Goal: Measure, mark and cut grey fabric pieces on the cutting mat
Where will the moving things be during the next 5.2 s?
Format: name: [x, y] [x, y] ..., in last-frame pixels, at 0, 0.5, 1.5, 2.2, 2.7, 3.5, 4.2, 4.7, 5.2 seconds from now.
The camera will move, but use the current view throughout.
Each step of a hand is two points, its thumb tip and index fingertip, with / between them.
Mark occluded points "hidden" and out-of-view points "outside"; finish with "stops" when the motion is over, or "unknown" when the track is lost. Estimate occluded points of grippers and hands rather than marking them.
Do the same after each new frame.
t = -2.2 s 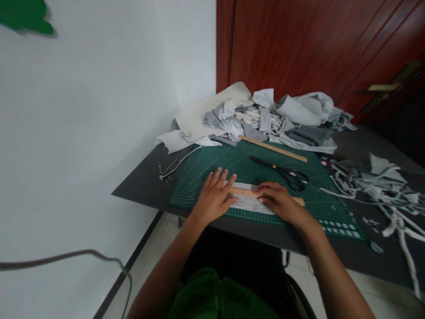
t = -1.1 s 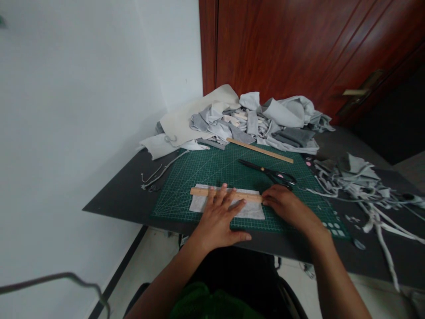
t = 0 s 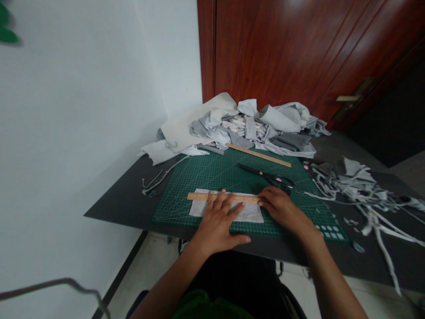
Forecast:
wide wooden ruler: [236, 199] [239, 192] [248, 181] [243, 177] stops
light grey fabric rectangle: [227, 206] [227, 206] [231, 174] [226, 175] [225, 171] [226, 170] [238, 170] [237, 172] [323, 155]
left hand: [251, 244]/[244, 206] [250, 244]/[244, 206] [234, 179]/[234, 178] [222, 174]/[224, 167] [223, 168]/[222, 163] [230, 159]/[229, 152] [232, 160]/[229, 159] [236, 160]/[231, 163] [227, 156]/[223, 160]
right hand: [262, 201]/[256, 199] [261, 196]/[257, 195] [262, 194]/[259, 191] [231, 218]/[228, 210] [199, 239]/[193, 223] [234, 169]/[235, 164] [244, 162]/[244, 169] [239, 168]/[242, 152] [329, 154]/[329, 151]

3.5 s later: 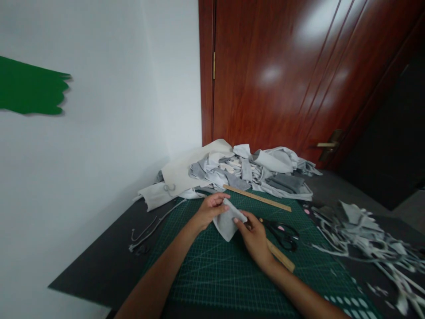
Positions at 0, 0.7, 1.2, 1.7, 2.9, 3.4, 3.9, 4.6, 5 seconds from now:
light grey fabric rectangle: [227, 222] [239, 221] [238, 223] [325, 200] [331, 212] stops
grey fabric piece with curled edges: [246, 170] [246, 170] [246, 170] [246, 170] [246, 170] [246, 170] [247, 169] [222, 202] [236, 229]
left hand: [231, 208]/[230, 198] [233, 208]/[230, 206] [237, 208]/[232, 210] [228, 202]/[224, 206] [230, 204]/[229, 210] [230, 206]/[231, 212] [231, 207]/[231, 213] [221, 194]/[223, 197] [238, 214]/[240, 213]
right hand: [236, 218]/[237, 212] [246, 210]/[247, 218] [241, 217]/[243, 199] [331, 199]/[331, 196] [189, 301]/[192, 290] [229, 171]/[231, 168] [243, 173]/[242, 176] [229, 226]/[230, 224] [240, 218]/[238, 215]

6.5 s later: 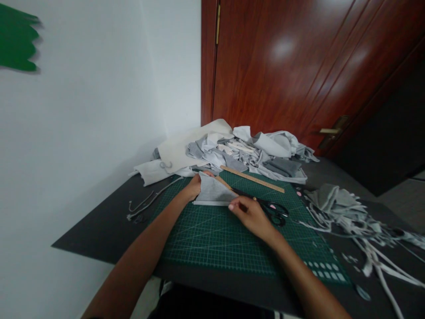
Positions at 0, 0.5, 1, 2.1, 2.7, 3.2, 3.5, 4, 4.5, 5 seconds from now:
wide wooden ruler: [227, 185] [227, 185] [234, 192] [238, 195] [239, 199] [247, 199] [260, 196] [249, 202] [241, 202] [236, 203]
grey fabric piece with curled edges: [215, 192] [220, 200] [222, 200] [230, 204] [226, 204] [222, 201] [223, 201] [223, 208] stops
black scissors: [266, 206] [263, 194] [277, 200] stops
left hand: [215, 181]/[213, 178] [211, 173]/[220, 185] [221, 200]/[226, 191] [232, 208]/[231, 211] [217, 210]/[222, 198] [212, 213]/[216, 192] [212, 213]/[216, 191] [216, 217]/[225, 202] [226, 204]/[228, 205] [225, 200]/[229, 202]
right hand: [231, 209]/[230, 212] [261, 194]/[260, 191] [246, 204]/[248, 203] [245, 199]/[240, 197] [244, 204]/[244, 206] [250, 201]/[252, 205] [260, 197]/[258, 198] [260, 202]/[248, 199] [253, 203]/[242, 201] [244, 205]/[232, 200]

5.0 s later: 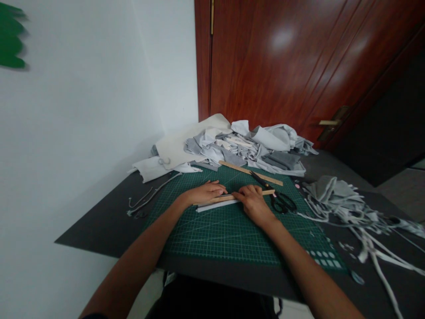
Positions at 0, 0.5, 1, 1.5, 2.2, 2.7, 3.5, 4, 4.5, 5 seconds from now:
wide wooden ruler: [234, 197] [229, 201] [231, 203] [227, 208] [226, 214] stops
narrow wooden ruler: [252, 173] [252, 173] [252, 173] [252, 173] [252, 173] [252, 173] [252, 173] [254, 172] [255, 167] [264, 146]
grey fabric piece with curled edges: [220, 203] [215, 204] [215, 206] [213, 210] [217, 204] [218, 201] stops
left hand: [223, 194]/[227, 196] [218, 198]/[221, 194] [219, 198]/[222, 198] [225, 206]/[226, 204] [228, 201]/[225, 199] [229, 201]/[228, 193] [227, 199]/[227, 186] [228, 200]/[227, 186] [225, 198]/[226, 185] [227, 198]/[225, 191]
right hand: [242, 199]/[230, 195] [236, 199]/[230, 201] [240, 202]/[233, 204] [230, 210]/[228, 211] [249, 189]/[245, 191] [275, 183]/[273, 179] [275, 183]/[275, 183] [278, 183]/[276, 183] [278, 171]/[279, 175] [252, 183]/[247, 181]

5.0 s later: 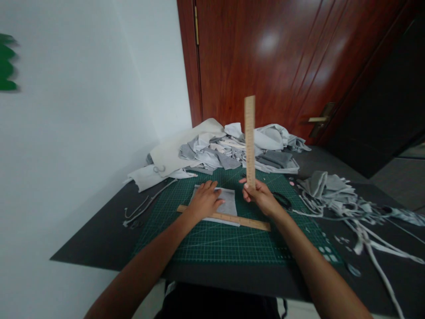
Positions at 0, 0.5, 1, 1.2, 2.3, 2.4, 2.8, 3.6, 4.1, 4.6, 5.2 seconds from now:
wide wooden ruler: [223, 217] [223, 217] [223, 217] [223, 217] [221, 220] [221, 220] [222, 224] [224, 234] stops
narrow wooden ruler: [250, 149] [222, 190] [218, 192] [218, 192] [219, 193] [218, 193] [218, 190] [217, 192] [218, 190] [217, 188] [217, 186]
grey fabric piece with curled edges: [216, 204] [216, 204] [216, 205] [216, 204] [217, 206] [217, 207] [217, 206] [217, 214] stops
left hand: [224, 201]/[221, 195] [228, 209]/[224, 198] [230, 209]/[231, 201] [229, 208]/[233, 198] [221, 208]/[228, 201] [221, 205]/[229, 199] [221, 204]/[228, 195] [221, 200]/[225, 198] [228, 207]/[224, 199] [229, 207]/[225, 195] [229, 207]/[226, 193]
right hand: [245, 184]/[241, 183] [235, 198]/[232, 197] [240, 198]/[233, 194] [242, 197]/[232, 194] [225, 221]/[225, 219] [226, 223]/[225, 223] [227, 226]/[219, 227] [230, 239]/[221, 234] stops

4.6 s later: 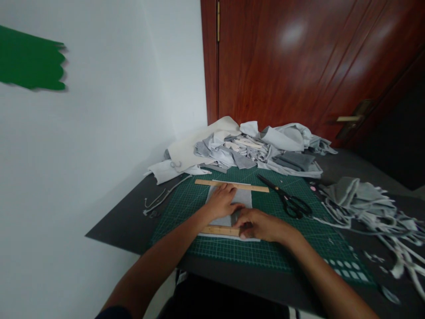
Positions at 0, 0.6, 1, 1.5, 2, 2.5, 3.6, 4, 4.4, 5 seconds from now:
left hand: [242, 206]/[238, 194] [242, 205]/[240, 191] [243, 206]/[236, 188] [241, 208]/[236, 187] [242, 209]/[236, 188] [243, 209]/[237, 186] [236, 203]/[237, 188] [236, 201]/[238, 186] [233, 197]/[238, 188] [233, 197]/[237, 187]
right hand: [242, 238]/[234, 233] [242, 238]/[234, 235] [242, 239]/[234, 233] [242, 239]/[234, 233] [242, 240]/[234, 234] [241, 240]/[234, 235] [245, 241]/[239, 237] stops

